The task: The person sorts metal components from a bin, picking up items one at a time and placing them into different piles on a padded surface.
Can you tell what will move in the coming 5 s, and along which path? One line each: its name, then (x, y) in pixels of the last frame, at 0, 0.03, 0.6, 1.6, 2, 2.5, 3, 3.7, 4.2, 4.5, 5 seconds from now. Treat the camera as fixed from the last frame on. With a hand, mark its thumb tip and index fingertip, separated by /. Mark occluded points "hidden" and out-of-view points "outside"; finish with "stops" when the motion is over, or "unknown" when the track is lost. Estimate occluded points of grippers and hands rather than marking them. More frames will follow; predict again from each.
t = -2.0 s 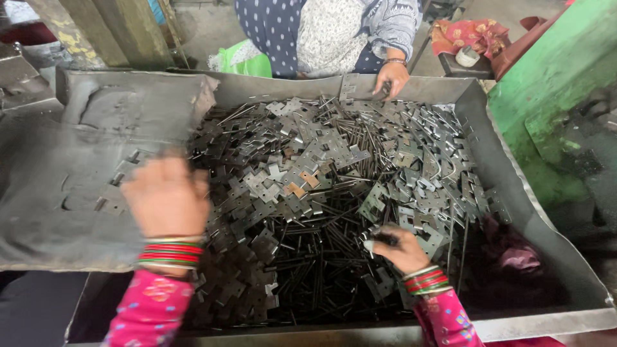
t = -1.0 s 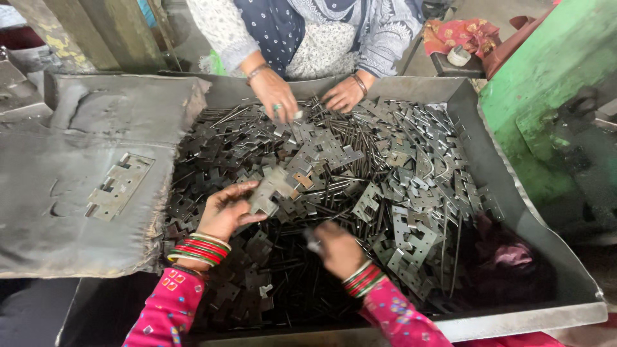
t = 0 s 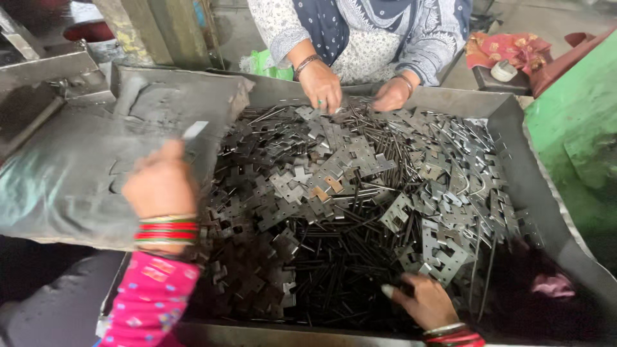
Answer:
steel hinge leaf: (189, 138) (169, 137) (179, 164) (179, 164) (179, 164) (179, 164) hidden hidden hidden hidden hidden
steel hinge leaf: hidden hidden hidden hidden (314, 230) (343, 233) (242, 139) (156, 165) stops
steel hinge leaf: hidden hidden (412, 282) (374, 259) (394, 252) (379, 262) (234, 155) hidden hidden hidden hidden
steel hinge leaf: hidden hidden hidden hidden hidden hidden hidden hidden (283, 207) (297, 206) (360, 264)
steel hinge leaf: hidden hidden hidden hidden hidden hidden hidden (436, 243) (398, 246) (424, 241) (364, 266)
left hand: (179, 168)/(179, 158) (155, 163)/(156, 153) (297, 222)/(285, 221) (293, 230)/(286, 221) (304, 219)/(303, 198) (338, 254)/(344, 231) (220, 155)/(227, 142) (279, 222)/(276, 218) (284, 210)/(281, 200) (290, 200)/(292, 200) (361, 280)/(357, 249)
right hand: (386, 285)/(402, 271) (386, 288)/(403, 275) (431, 270)/(413, 265) (374, 274)/(380, 260) (384, 258)/(391, 245) (385, 247)/(376, 244) (415, 277)/(436, 257) (457, 250)/(466, 241) (394, 247)/(394, 239) (409, 242)/(412, 236) (379, 250)/(360, 255)

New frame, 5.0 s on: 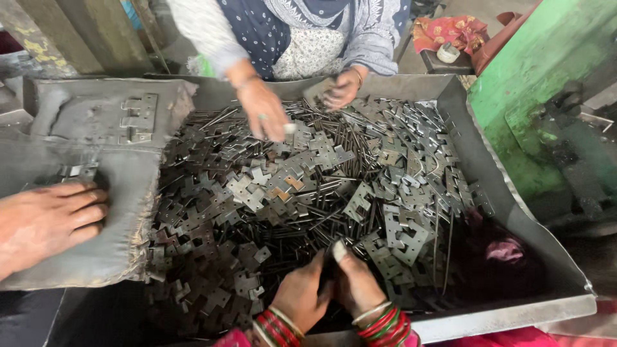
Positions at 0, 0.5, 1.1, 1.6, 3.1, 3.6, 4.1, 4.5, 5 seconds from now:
steel hinge leaf: (326, 265) (115, 171) (85, 188) (85, 188) hidden hidden hidden hidden hidden
rusty hinge leaf: hidden hidden hidden (270, 235) (68, 188) (65, 208) stops
steel hinge leaf: hidden (373, 251) (409, 245) (353, 240) hidden hidden hidden hidden hidden
steel hinge leaf: hidden hidden hidden hidden hidden hidden (281, 267) (273, 233) (309, 253)
steel hinge leaf: hidden hidden hidden hidden (392, 222) (387, 246) (366, 233) (383, 225) (317, 257)
left hand: (329, 280)/(323, 250) (118, 195)/(114, 185) (266, 252)/(254, 244) (271, 249)/(265, 230) (88, 193)/(86, 195) (271, 261)/(261, 257) (277, 280)/(266, 258) (273, 226)/(273, 227) (306, 276)/(304, 252)
right hand: (346, 247)/(329, 253) (368, 265)/(381, 252) (408, 246)/(396, 234) (352, 246)/(359, 236) (382, 232)/(399, 219) (404, 238)/(398, 227) (354, 236)/(367, 234) (385, 219)/(387, 219) (320, 253)/(314, 245)

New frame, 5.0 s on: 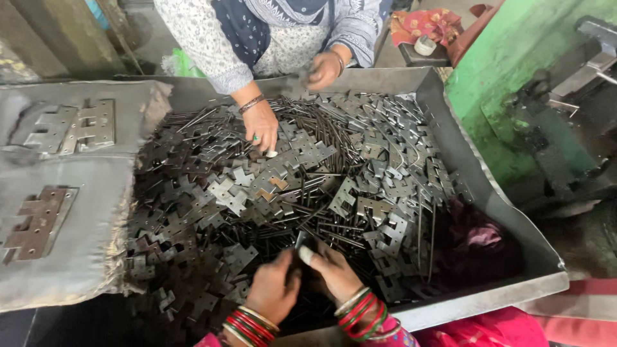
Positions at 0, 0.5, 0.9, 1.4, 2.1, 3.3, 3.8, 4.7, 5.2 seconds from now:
steel hinge leaf: (300, 249) (249, 196) (33, 186) (22, 216) (22, 216) (22, 216) (22, 216) hidden hidden
steel hinge leaf: hidden hidden hidden hidden (268, 241) (202, 201) (147, 196) (35, 185) hidden
steel hinge leaf: hidden (385, 246) (397, 239) (439, 231) (342, 233) hidden hidden hidden hidden
steel hinge leaf: hidden hidden hidden hidden hidden hidden hidden (277, 235) (256, 210)
steel hinge leaf: hidden hidden hidden hidden hidden (391, 247) (382, 230) (335, 234) (398, 244)
left hand: (298, 272)/(295, 249) (234, 221)/(235, 205) (32, 209)/(26, 199) (245, 240)/(246, 236) (269, 252)/(263, 234) (220, 211)/(220, 186) (143, 200)/(120, 176) (259, 233)/(261, 229) (251, 218)/(254, 203)
right hand: (311, 249)/(305, 241) (386, 248)/(390, 239) (384, 239)/(384, 236) (491, 232)/(448, 221) (356, 240)/(348, 228) (390, 259)/(403, 254) (390, 244)/(388, 234) (338, 245)/(341, 230) (401, 219)/(395, 216)

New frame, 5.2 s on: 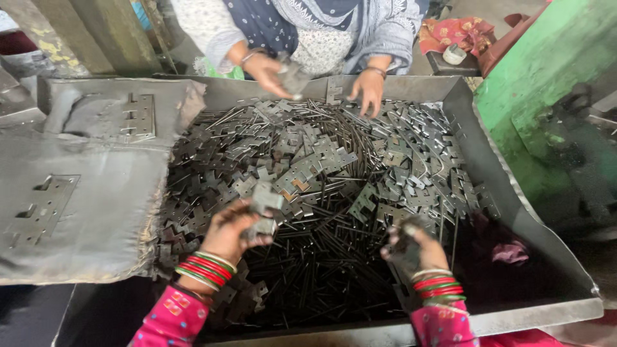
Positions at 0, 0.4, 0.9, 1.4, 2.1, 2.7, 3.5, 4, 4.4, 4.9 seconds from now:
steel hinge leaf: (262, 209) (307, 250) (84, 177) (72, 198) stops
steel hinge leaf: (405, 249) (321, 255) hidden hidden hidden hidden hidden hidden hidden hidden
steel hinge leaf: hidden hidden hidden hidden hidden (270, 209) (141, 157) (82, 198) stops
steel hinge leaf: hidden hidden (392, 252) (387, 244) (343, 240) (391, 239) hidden hidden hidden hidden
steel hinge leaf: hidden hidden hidden hidden hidden hidden hidden (364, 210) (429, 232) (333, 225)
left hand: (257, 217)/(260, 202) (301, 263)/(299, 242) (93, 198)/(83, 182) (244, 246)/(240, 240) (235, 240)/(229, 240) (249, 230)/(261, 202) (127, 193)/(123, 185) (186, 208)/(187, 204) (231, 263)/(228, 260) (265, 261)/(256, 254)
right hand: (408, 223)/(402, 220) (329, 262)/(328, 242) (386, 258)/(404, 257) (410, 242)/(391, 239) (346, 247)/(349, 237) (394, 221)/(386, 218) (351, 224)/(360, 208) (361, 211)/(366, 201) (441, 215)/(428, 208) (346, 230)/(343, 222)

